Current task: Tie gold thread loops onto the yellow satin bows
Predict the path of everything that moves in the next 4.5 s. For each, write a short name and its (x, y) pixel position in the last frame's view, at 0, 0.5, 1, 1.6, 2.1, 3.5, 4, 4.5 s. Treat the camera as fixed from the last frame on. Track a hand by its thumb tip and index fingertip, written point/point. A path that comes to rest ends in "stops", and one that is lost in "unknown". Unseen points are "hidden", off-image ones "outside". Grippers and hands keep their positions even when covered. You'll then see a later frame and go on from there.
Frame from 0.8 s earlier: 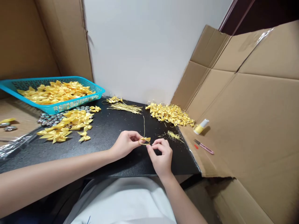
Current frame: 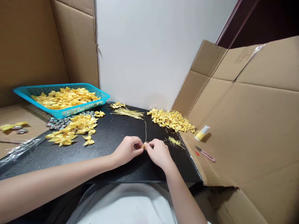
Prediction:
yellow satin bow with silver bell: (145, 146) (142, 141) (144, 143) (142, 142) (142, 138) (140, 132) (130, 179) (148, 152)
gold thread with needle: (146, 131) (142, 130) (142, 130) (143, 138) (147, 147) (152, 162) (150, 162) (151, 151)
left hand: (142, 148)/(141, 151) (144, 145)/(139, 148) (145, 145)/(141, 147) (143, 143)/(140, 144) (143, 138)/(141, 140) (140, 133)/(137, 133) (130, 173)/(132, 173) (148, 152)/(143, 153)
right hand: (146, 143)/(146, 151) (143, 143)/(141, 146) (144, 147)/(144, 143) (146, 152)/(145, 157) (153, 162)/(149, 168) (172, 165)/(168, 172) (155, 139)/(154, 143) unknown

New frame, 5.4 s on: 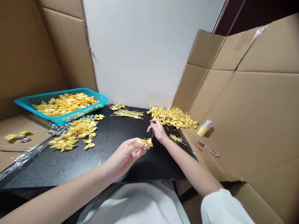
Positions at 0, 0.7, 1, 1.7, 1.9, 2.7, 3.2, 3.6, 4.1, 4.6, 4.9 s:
yellow satin bow with silver bell: (148, 142) (144, 146) (145, 147) (145, 148) (145, 148) (146, 150) (146, 151) (146, 152) (147, 153) (144, 147) (142, 147)
gold thread with needle: (153, 135) (149, 159) (149, 159) (149, 161) (149, 161) (149, 162) (150, 162) (150, 165) (151, 166) (148, 157) (147, 153)
left hand: (147, 145)/(144, 145) (143, 147)/(141, 148) (144, 148)/(143, 149) (143, 150)/(143, 150) (144, 150)/(144, 150) (143, 152)/(142, 152) (144, 153)/(143, 153) (145, 155)/(144, 155) (146, 156)/(144, 155) (144, 148)/(142, 150) (144, 148)/(142, 148)
right hand: (151, 122)/(151, 123) (154, 154)/(149, 153) (155, 154)/(149, 155) (155, 156)/(150, 156) (155, 156)/(150, 157) (155, 157)/(150, 158) (156, 157)/(150, 160) (154, 157)/(150, 159) (153, 157)/(149, 160) (152, 151)/(149, 151) (147, 151)/(144, 149)

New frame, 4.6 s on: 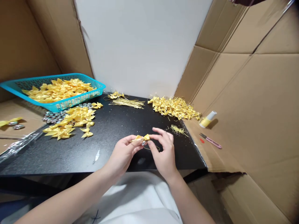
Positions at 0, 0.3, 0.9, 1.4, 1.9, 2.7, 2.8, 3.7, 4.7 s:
yellow satin bow with silver bell: (143, 138) (142, 137) (143, 136) (144, 135) (144, 137) (145, 138) (146, 140) (150, 147) (152, 151)
gold thread with needle: (148, 148) (147, 144) (149, 142) (177, 137) (190, 147) (196, 148) (180, 147) (147, 139) (150, 164)
left hand: (143, 139)/(141, 140) (143, 139)/(142, 139) (144, 137)/(142, 138) (143, 136)/(142, 136) (143, 137)/(141, 136) (144, 138)/(143, 140) (146, 140)/(143, 142) (151, 153)/(148, 150) (148, 152)/(147, 153)
right hand: (152, 142)/(149, 142) (147, 141)/(143, 139) (159, 145)/(154, 148) (220, 145)/(225, 144) (262, 168)/(279, 172) (270, 167)/(282, 168) (239, 163)/(242, 161) (155, 153)/(154, 155) (153, 155)/(152, 160)

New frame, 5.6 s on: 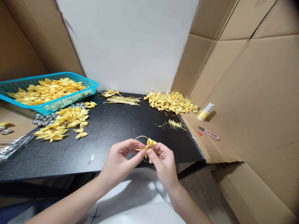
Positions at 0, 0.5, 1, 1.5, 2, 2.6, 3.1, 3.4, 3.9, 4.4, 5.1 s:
left hand: (145, 152)/(144, 151) (145, 149)/(144, 153) (144, 146)/(143, 151) (144, 147)/(143, 152) (143, 150)/(144, 150) (143, 147)/(142, 151) (142, 151)/(143, 153) (143, 150)/(143, 150) (142, 148)/(140, 154) (143, 147)/(139, 154) (145, 147)/(141, 155)

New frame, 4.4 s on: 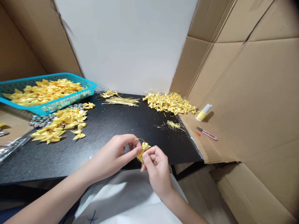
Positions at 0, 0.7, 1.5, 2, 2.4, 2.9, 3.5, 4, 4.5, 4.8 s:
yellow satin bow with silver bell: (143, 151) (146, 149) (150, 149) (148, 145) (143, 142) (139, 137) (139, 136) (140, 131) stops
gold thread with needle: (143, 161) (141, 161) (146, 157) (143, 158) (138, 159) (139, 156) (143, 151) (135, 146) (135, 146) (142, 132)
left hand: (141, 148)/(137, 155) (143, 148)/(139, 156) (143, 153)/(143, 158) (146, 148)/(143, 156) (141, 144)/(140, 148) (137, 140)/(135, 143) (138, 137)/(135, 142) (139, 133)/(137, 136) stops
right hand: (144, 153)/(145, 159) (146, 153)/(148, 156) (149, 156)/(151, 158) (145, 153)/(150, 155) (145, 150)/(142, 153) (145, 143)/(143, 141) (145, 134)/(143, 136) (151, 126)/(152, 125) (146, 132)/(150, 125) (151, 124)/(155, 122)

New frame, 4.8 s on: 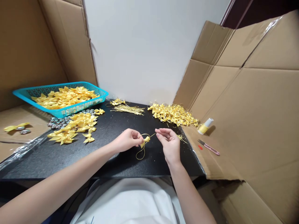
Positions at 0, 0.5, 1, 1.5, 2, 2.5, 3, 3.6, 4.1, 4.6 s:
yellow satin bow with silver bell: (145, 141) (145, 142) (144, 143) (144, 142) (143, 143) (143, 144) (144, 145) (143, 144) (145, 134) (145, 133)
gold thread with needle: (147, 140) (160, 128) (164, 124) (163, 132) (164, 128) (164, 127) (164, 133) (160, 125) (153, 120) (144, 110)
left hand: (145, 141)/(142, 145) (143, 142)/(141, 145) (143, 143)/(140, 147) (143, 142)/(141, 144) (140, 145)/(139, 146) (140, 146)/(139, 146) (145, 145)/(145, 145) (142, 143)/(140, 145) (143, 133)/(142, 132) (143, 114)/(142, 122)
right hand: (156, 134)/(160, 131) (182, 112)/(187, 109) (190, 101)/(194, 97) (181, 103)/(184, 104) (190, 95)/(190, 100) (190, 91)/(189, 97) (185, 97)/(184, 101) (181, 85)/(181, 91) (162, 84)/(164, 88) (148, 89)/(149, 92)

